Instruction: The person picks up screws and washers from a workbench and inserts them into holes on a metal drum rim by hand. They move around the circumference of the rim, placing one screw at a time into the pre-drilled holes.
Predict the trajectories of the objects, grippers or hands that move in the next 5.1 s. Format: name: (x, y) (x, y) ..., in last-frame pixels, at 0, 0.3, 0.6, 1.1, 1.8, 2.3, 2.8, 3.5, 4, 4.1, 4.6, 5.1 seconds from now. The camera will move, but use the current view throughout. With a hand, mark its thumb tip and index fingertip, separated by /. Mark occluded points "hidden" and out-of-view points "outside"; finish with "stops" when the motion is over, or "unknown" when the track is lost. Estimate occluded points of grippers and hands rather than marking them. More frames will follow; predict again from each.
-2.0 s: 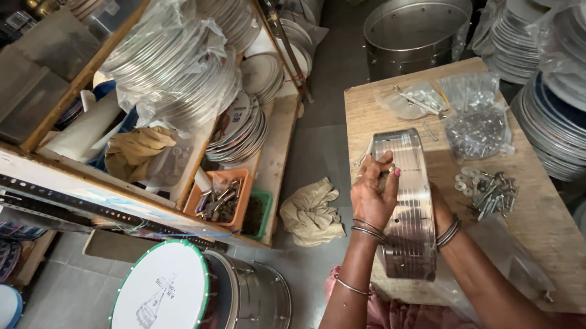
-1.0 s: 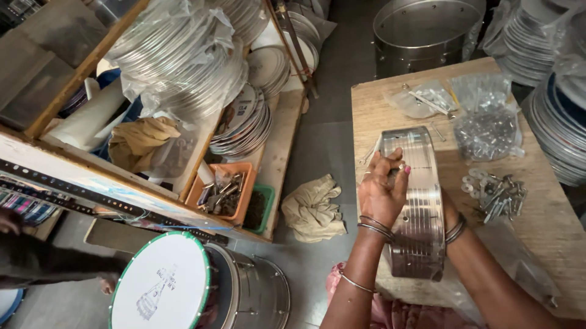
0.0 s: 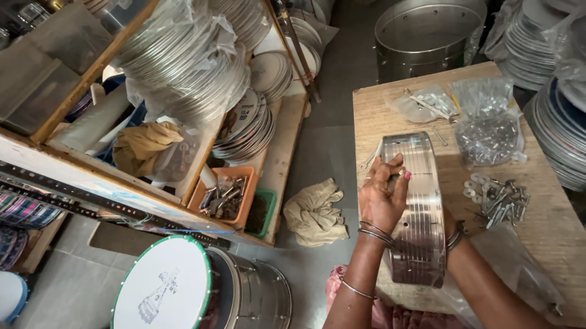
right hand: (415, 191)/(398, 198) (412, 191)/(395, 198) (417, 186)/(399, 193) (414, 184)/(397, 187) (415, 181)/(397, 187) (419, 185)/(402, 191) (419, 185)/(402, 187) (414, 184)/(396, 188) (412, 187)/(395, 192) (411, 188)/(394, 192) (409, 187)/(392, 191) (408, 185)/(391, 188)

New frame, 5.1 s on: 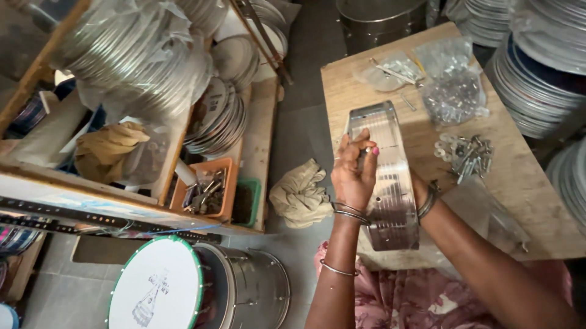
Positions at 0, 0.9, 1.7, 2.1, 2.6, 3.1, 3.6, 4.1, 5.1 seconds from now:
shiny ribbed metal drum shell: (385, 175) (387, 178) (392, 179) (391, 169) (391, 176) (389, 192) (384, 193) stops
small chrome screw lug: (368, 150) (371, 154) hidden hidden (378, 166) (377, 183) (372, 182) hidden hidden
left hand: (375, 150)/(370, 144) (379, 152)/(374, 149) (403, 144)/(383, 123) (383, 141)/(383, 123) (354, 129)/(382, 121) (376, 143)/(377, 147) (375, 149)/(373, 144) (380, 150)/(374, 148) (381, 152)/(375, 151)
right hand: (380, 162)/(365, 167) (379, 166)/(362, 169) (444, 177)/(438, 172) (431, 192)/(429, 187) (459, 125)/(457, 123) (375, 132)/(374, 126) (381, 136)/(383, 132) (380, 142)/(372, 136) (387, 138)/(386, 137)

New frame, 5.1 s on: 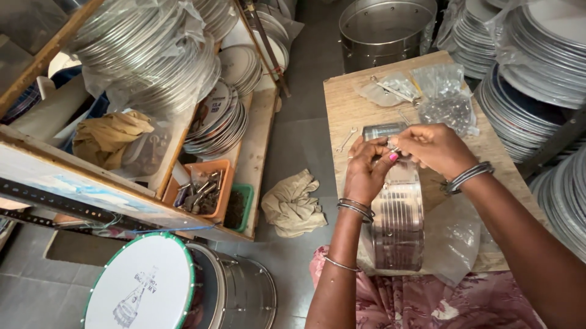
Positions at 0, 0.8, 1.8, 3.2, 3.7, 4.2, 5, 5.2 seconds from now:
small chrome screw lug: (392, 152) (395, 151) (400, 153) stops
right hand: (400, 144)/(398, 144) (401, 148)/(390, 143) (418, 139)/(408, 136) (414, 159)/(413, 155) (408, 146)/(408, 153) (414, 139)/(407, 127) (425, 149)/(416, 119) (411, 144)/(404, 140)

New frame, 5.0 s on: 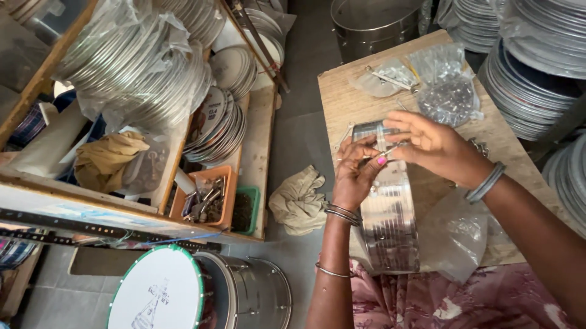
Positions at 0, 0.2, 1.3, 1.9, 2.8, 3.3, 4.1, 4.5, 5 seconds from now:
shiny ribbed metal drum shell: (386, 196) (387, 197) (382, 178) (379, 163) (389, 183) (387, 192) (384, 197) (382, 198) (387, 196)
small chrome screw lug: (374, 189) (374, 191) (371, 197) (370, 195) (382, 204) (381, 204) (376, 213) (373, 218) (378, 213)
small chrome screw lug: (385, 154) (384, 155) (382, 161) (377, 165) (392, 163) (365, 161) (355, 159) (360, 157) (365, 154)
white plastic washer: hidden hidden hidden hidden (404, 158) (368, 158) (358, 157) hidden hidden
left hand: (386, 160)/(380, 156) (386, 160)/(379, 158) (381, 168)/(377, 163) (382, 168)/(375, 165) (392, 172)/(385, 166) (370, 169)/(365, 164) (350, 161)/(344, 159) (361, 159)/(361, 159) (369, 154)/(363, 149)
right hand: (402, 149)/(391, 118) (391, 143)/(385, 138) (452, 160)/(451, 164) (434, 168)/(439, 166) (413, 164)/(414, 157) (405, 168)/(409, 158) (393, 175)/(397, 189) (389, 180)/(401, 194) (401, 172)/(395, 180)

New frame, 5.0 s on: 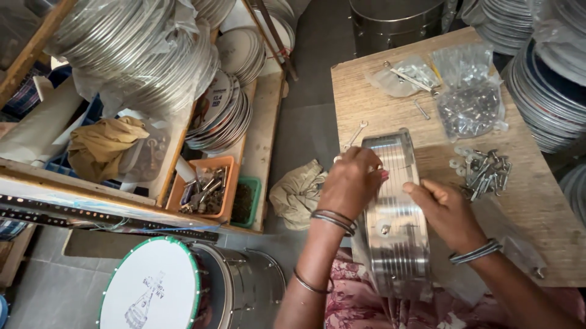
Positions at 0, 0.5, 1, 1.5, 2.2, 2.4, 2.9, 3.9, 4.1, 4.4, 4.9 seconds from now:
small chrome screw lug: (385, 229) (386, 218) stops
left hand: (382, 171)/(376, 165) (383, 168)/(375, 148) (387, 161)/(383, 154) (386, 160)/(381, 154) (385, 163)/(379, 157) stops
right hand: (412, 189)/(405, 195) (409, 189)/(399, 185) (404, 170)/(391, 173) (404, 169)/(390, 174) (399, 175)/(385, 181) (401, 170)/(387, 177) (406, 171)/(391, 180) (401, 174)/(390, 185) (403, 172)/(391, 185) (402, 169)/(389, 179) (404, 169)/(391, 180)

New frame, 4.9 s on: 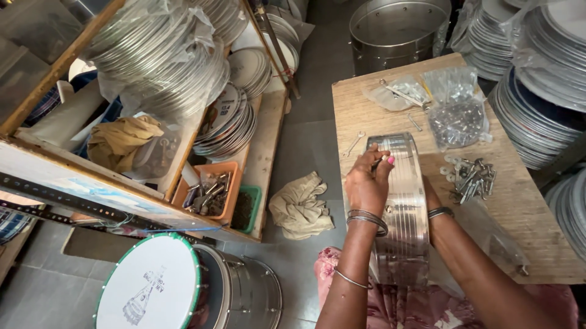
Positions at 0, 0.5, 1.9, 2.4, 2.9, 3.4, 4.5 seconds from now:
right hand: (407, 169)/(394, 179) (406, 170)/(394, 182) (402, 177)/(390, 185) (401, 180)/(387, 189) (398, 176)/(386, 186) (401, 177)/(387, 185) (411, 169)/(397, 172)

